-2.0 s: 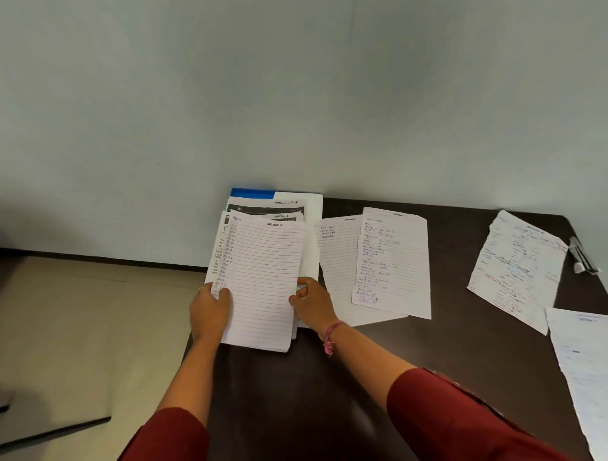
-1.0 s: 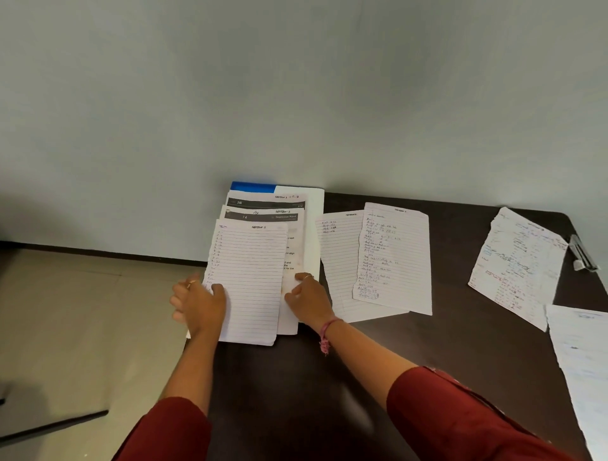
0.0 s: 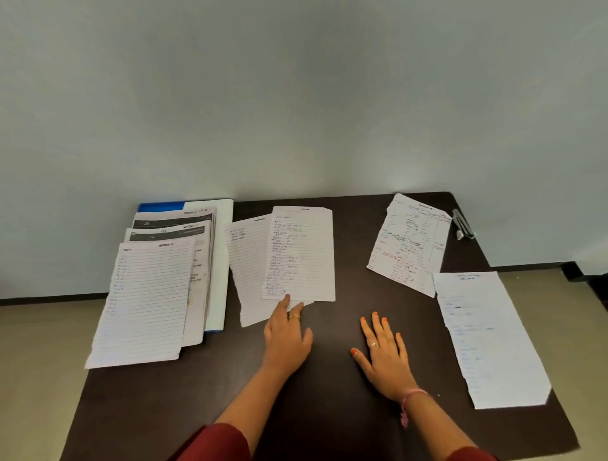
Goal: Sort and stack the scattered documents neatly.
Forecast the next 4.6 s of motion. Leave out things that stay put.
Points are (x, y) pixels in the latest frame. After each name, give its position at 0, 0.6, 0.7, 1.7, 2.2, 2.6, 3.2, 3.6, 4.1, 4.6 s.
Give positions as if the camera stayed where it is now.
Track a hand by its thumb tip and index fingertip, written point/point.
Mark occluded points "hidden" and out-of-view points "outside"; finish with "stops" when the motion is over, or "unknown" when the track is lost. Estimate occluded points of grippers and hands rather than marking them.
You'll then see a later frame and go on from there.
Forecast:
lined sheet with blue handwriting: (300, 254) (311, 263) (321, 272) (334, 289) (334, 299) (327, 301) (300, 301) (299, 301) (333, 305) (413, 287)
mostly blank lined sheet: (250, 270) (260, 273) (266, 277) (274, 287) (278, 295) (272, 299) (257, 274) (262, 253) hidden hidden
left hand: (309, 324)/(299, 297) (330, 318)/(307, 288) (339, 331)/(317, 298) (314, 327)/(291, 304) (307, 321)/(290, 312) (282, 314)/(245, 298) (279, 300)/(264, 296) (276, 313)/(268, 304) (307, 317)/(311, 309) (362, 274)/(352, 272)
right hand: (355, 349)/(363, 316) (354, 350)/(362, 316) (357, 347)/(364, 314) (357, 331)/(370, 309) (334, 312)/(367, 286) (330, 315)/(361, 284) (306, 314)/(329, 280) (310, 305)/(324, 277) (369, 303)/(367, 295) (451, 293)/(444, 288)

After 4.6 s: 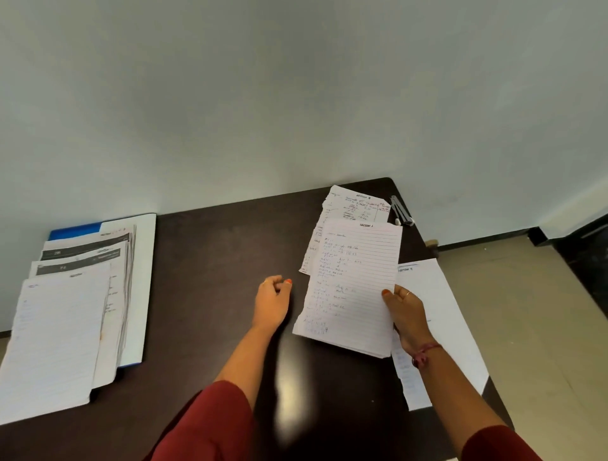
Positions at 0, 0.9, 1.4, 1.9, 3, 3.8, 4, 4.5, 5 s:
lined sheet with blue handwriting: (351, 285) (352, 243) (350, 243) (331, 236) (280, 299) (382, 334) (383, 335) (384, 332) (368, 329)
sheet with red and blue writing: (350, 209) (350, 209) (350, 198) (328, 183) (257, 220) (364, 257) (364, 259) (364, 256) (357, 250)
white torn sheet with blue notes: (445, 328) (445, 328) (445, 328) (445, 328) (382, 327) hidden hidden hidden hidden
left hand: (288, 282)/(282, 279) (330, 244)/(298, 235) (324, 241)/(307, 244) (296, 244)/(296, 248) (255, 329)/(259, 324) (344, 343)/(348, 348) (349, 342)/(347, 347) (353, 338)/(330, 328) (344, 337)/(337, 326)
right hand: (382, 290)/(376, 286) (376, 247)/(371, 249) (377, 248)/(371, 249) (368, 256)/(372, 245) (352, 321)/(361, 295) (421, 333)/(420, 323) (424, 332)/(422, 322) (413, 328)/(422, 318) (391, 332)/(402, 316)

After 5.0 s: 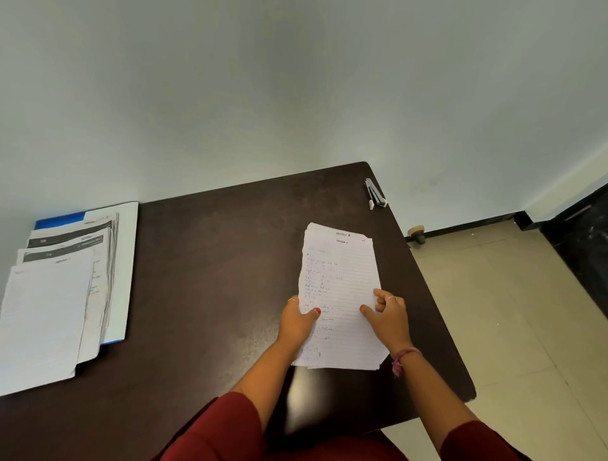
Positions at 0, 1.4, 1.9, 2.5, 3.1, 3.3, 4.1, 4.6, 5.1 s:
lined sheet with blue handwriting: (339, 301) (158, 294) (156, 288) (233, 336) (257, 342) (257, 341) (256, 342) (254, 358) (257, 358)
left hand: (317, 309)/(311, 300) (143, 303)/(124, 284) (139, 295)/(128, 280) (202, 333)/(213, 328) (226, 337)/(206, 306) (232, 371)/(224, 314) (228, 373)/(215, 316) (226, 346)/(204, 313) (213, 325)/(217, 316)
right hand: (363, 304)/(374, 290) (201, 287)/(196, 274) (196, 282)/(197, 270) (266, 302)/(257, 298) (293, 306)/(301, 293) (282, 289)/(286, 267) (278, 281)/(278, 274) (286, 316)/(278, 308) (273, 277)/(273, 259)

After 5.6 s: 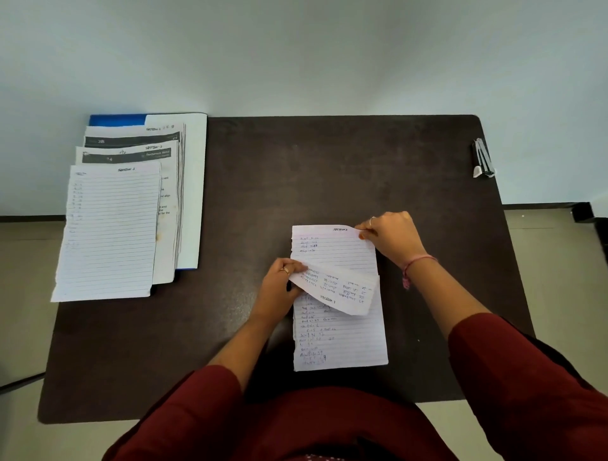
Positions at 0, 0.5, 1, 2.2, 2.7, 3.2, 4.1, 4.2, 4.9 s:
lined sheet with blue handwriting: (339, 321) (338, 320) (339, 325) (339, 336) (339, 332) (338, 296) (342, 286) (338, 284) (261, 271)
mostly blank lined sheet: (333, 247) (331, 263) (340, 279) hidden hidden hidden hidden hidden hidden
sheet with red and blue writing: hidden (332, 243) (332, 243) (335, 296) (336, 287) hidden hidden hidden hidden
left hand: (302, 286)/(303, 266) (312, 283)/(277, 241) (303, 282)/(307, 270) (293, 268)/(295, 252) (294, 269)/(291, 251) (313, 285)/(296, 249) (308, 284)/(302, 294) (302, 286)/(305, 290) (219, 276)/(221, 270)
right hand: (362, 228)/(355, 223) (361, 259)/(356, 251) (357, 228)/(354, 214) (351, 237)/(350, 218) (358, 245)/(354, 245) (380, 231)/(366, 245) (379, 246)/(376, 240) (376, 245)/(374, 238) (306, 262)/(303, 249)

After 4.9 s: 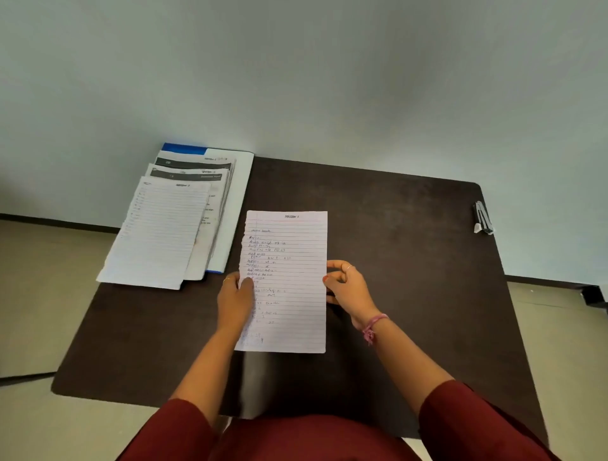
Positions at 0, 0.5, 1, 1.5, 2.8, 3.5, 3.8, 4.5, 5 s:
lined sheets with numbered margin: (158, 231) (158, 231) (158, 231) (158, 231) (203, 201) (309, 225) (339, 233) (335, 245) (333, 247)
lined sheet with blue handwriting: (284, 280) (185, 260) (154, 243) (157, 244) (185, 265) (304, 297) (337, 306) (333, 319) (330, 322)
blue-white folder with printed papers: (215, 207) (215, 207) (215, 207) (222, 210) (250, 228) (355, 251) (383, 260) (376, 271) (376, 276)
left hand: (247, 278)/(249, 274) (143, 253)/(146, 248) (111, 234)/(116, 231) (126, 220)/(112, 223) (164, 250)/(164, 245) (281, 285)/(282, 278) (314, 295)/(315, 286) (311, 307)/(313, 301) (316, 300)/(292, 298)
right hand: (325, 276)/(323, 264) (225, 255)/(223, 244) (194, 234)/(193, 225) (211, 224)/(232, 221) (255, 245)/(260, 232) (373, 270)/(378, 257) (403, 280)/(408, 268) (401, 291)/(404, 279) (397, 293)/(407, 282)

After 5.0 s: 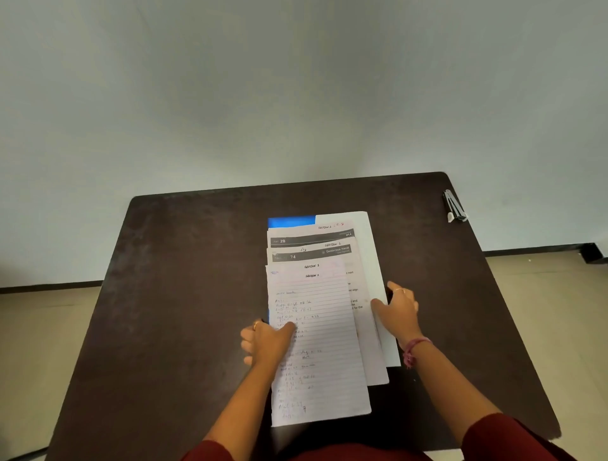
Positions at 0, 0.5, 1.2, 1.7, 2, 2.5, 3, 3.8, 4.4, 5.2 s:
lined sheet with blue handwriting: (314, 343) (316, 343) (316, 343) (317, 342) (316, 347) (320, 348) (327, 348) (330, 346) (330, 353) (331, 367)
blue-white folder with printed papers: (356, 284) (325, 242) stops
left hand: (295, 325)/(272, 327) (320, 354)/(287, 302) (316, 357)/(285, 305) (315, 357)/(284, 305) (306, 334)/(278, 294) (287, 297)/(292, 292) (290, 306)/(295, 300) (287, 332)/(288, 324) (285, 340)/(290, 324) (295, 313)/(297, 301)
right hand: (376, 300)/(386, 286) (338, 317)/(347, 287) (321, 292)/(322, 260) (316, 290)/(318, 267) (322, 293)/(321, 285) (330, 290)/(329, 274) (352, 306)/(354, 299) (363, 301)/(363, 294) (358, 285)/(354, 281) (358, 306)/(361, 300)

